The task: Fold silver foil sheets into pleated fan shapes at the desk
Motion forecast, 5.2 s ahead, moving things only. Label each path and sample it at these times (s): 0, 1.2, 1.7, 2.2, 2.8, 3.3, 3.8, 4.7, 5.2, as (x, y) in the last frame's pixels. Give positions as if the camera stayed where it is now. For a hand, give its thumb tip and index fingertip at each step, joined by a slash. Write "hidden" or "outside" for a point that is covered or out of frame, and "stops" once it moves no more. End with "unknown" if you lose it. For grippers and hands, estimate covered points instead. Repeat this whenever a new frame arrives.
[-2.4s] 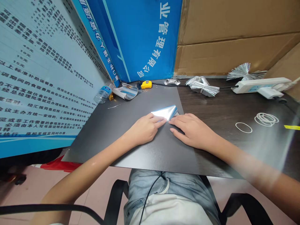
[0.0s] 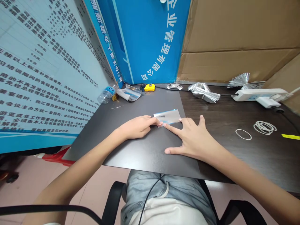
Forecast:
silver foil sheet: (167, 117) (171, 119) (171, 121) (172, 119) (170, 118) (169, 117) (175, 116) (169, 118) (168, 117)
left hand: (148, 126)/(161, 126) (182, 106)/(177, 94) (191, 105)/(180, 92) (189, 99)/(178, 89) (185, 98)/(174, 95) (185, 96)/(176, 91) unknown
right hand: (166, 150)/(165, 125) (157, 155)/(162, 126) stops

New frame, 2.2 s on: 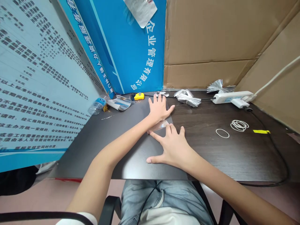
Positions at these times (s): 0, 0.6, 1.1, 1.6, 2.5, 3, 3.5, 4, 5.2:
silver foil sheet: (160, 125) (158, 124) (157, 123) (162, 122) (157, 124) (156, 124) (155, 121) (153, 123) (153, 112)
left hand: (174, 106)/(164, 96) (170, 104)/(162, 102) (171, 103)/(163, 98) unknown
right hand: (146, 162)/(150, 131) (146, 162)/(150, 130) (146, 162)/(151, 130) (147, 163)/(150, 132) (148, 162)/(152, 132) (148, 162)/(152, 132) (147, 161)/(152, 131) (160, 124)/(159, 120) (162, 111)/(159, 111)

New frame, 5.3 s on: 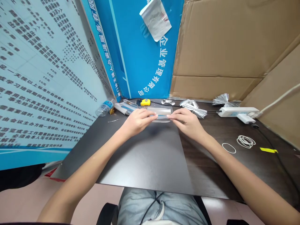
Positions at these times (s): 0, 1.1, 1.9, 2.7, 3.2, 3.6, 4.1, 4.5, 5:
silver foil sheet: (161, 115) (163, 135) (165, 142) (167, 144) (166, 143) (166, 144) (168, 144) (163, 129) (162, 136)
left hand: (152, 121)/(158, 119) (156, 144)/(162, 144) (166, 150)/(177, 139) (168, 155)/(179, 138) (166, 156)/(177, 137) (167, 159)/(178, 137) (170, 142)/(177, 140) (167, 145)/(159, 139) (160, 144)/(161, 140)
right hand: (172, 120)/(167, 119) (178, 148)/(172, 140) (178, 157)/(171, 149) (174, 166)/(169, 154) (173, 168)/(168, 155) (181, 149)/(176, 139) (175, 144)/(176, 141) (169, 130)/(168, 131) (166, 146)/(160, 134)

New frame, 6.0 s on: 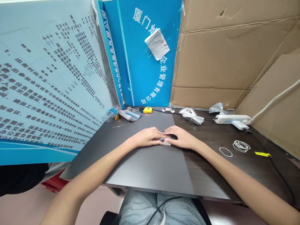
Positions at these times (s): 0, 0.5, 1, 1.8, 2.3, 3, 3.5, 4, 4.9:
silver foil sheet: (165, 141) (163, 129) (164, 134) (168, 133) (165, 139) (166, 141) (166, 140) (166, 137) (165, 142)
left hand: (162, 144)/(168, 139) (162, 133)/(163, 124) (168, 133)/(165, 130) (161, 125)/(161, 129) (163, 128)/(161, 126) (163, 130)/(163, 128) (163, 130)/(163, 127) (163, 129)/(158, 130) (164, 132)/(164, 132)
right hand: (165, 142)/(164, 136) (163, 133)/(164, 128) (165, 128)/(165, 127) (173, 123)/(172, 124) (169, 128)/(168, 129) (169, 127)/(168, 128) (170, 126)/(169, 129) (172, 125)/(170, 128) (164, 135)/(166, 131)

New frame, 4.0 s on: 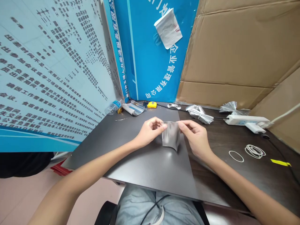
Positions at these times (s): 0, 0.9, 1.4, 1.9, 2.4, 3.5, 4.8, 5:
silver foil sheet: (171, 135) (170, 140) (169, 139) (170, 139) (174, 123) (175, 134) (182, 135) (183, 136)
left hand: (168, 127)/(162, 126) (170, 130)/(170, 130) (169, 131)/(170, 130) (169, 131)/(170, 130) (174, 112)/(173, 115) (173, 125)/(172, 126) (171, 123)/(173, 120) (171, 123)/(172, 122)
right hand: (180, 123)/(176, 125) (169, 133)/(171, 129) (172, 129)/(173, 131) (172, 130)/(173, 131) (176, 111)/(176, 112) (174, 122)/(175, 124) stops

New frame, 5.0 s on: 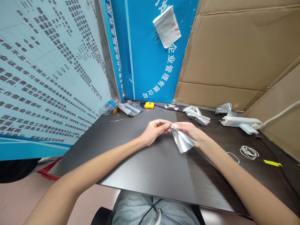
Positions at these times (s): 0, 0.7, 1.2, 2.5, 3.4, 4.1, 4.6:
silver foil sheet: (181, 138) (173, 137) (175, 137) (178, 136) (169, 124) (169, 136) (171, 126)
left hand: (170, 125)/(171, 124) (169, 127)/(167, 128) (168, 128)/(167, 128) (165, 130)/(170, 130) (161, 123)/(165, 121) (161, 131)/(167, 128) (161, 127)/(159, 122)
right hand: (173, 126)/(172, 127) (172, 128)/(172, 130) (171, 130)/(173, 131) (173, 126)/(172, 128) (172, 125)/(170, 119) (171, 124)/(167, 124) (175, 123)/(172, 121)

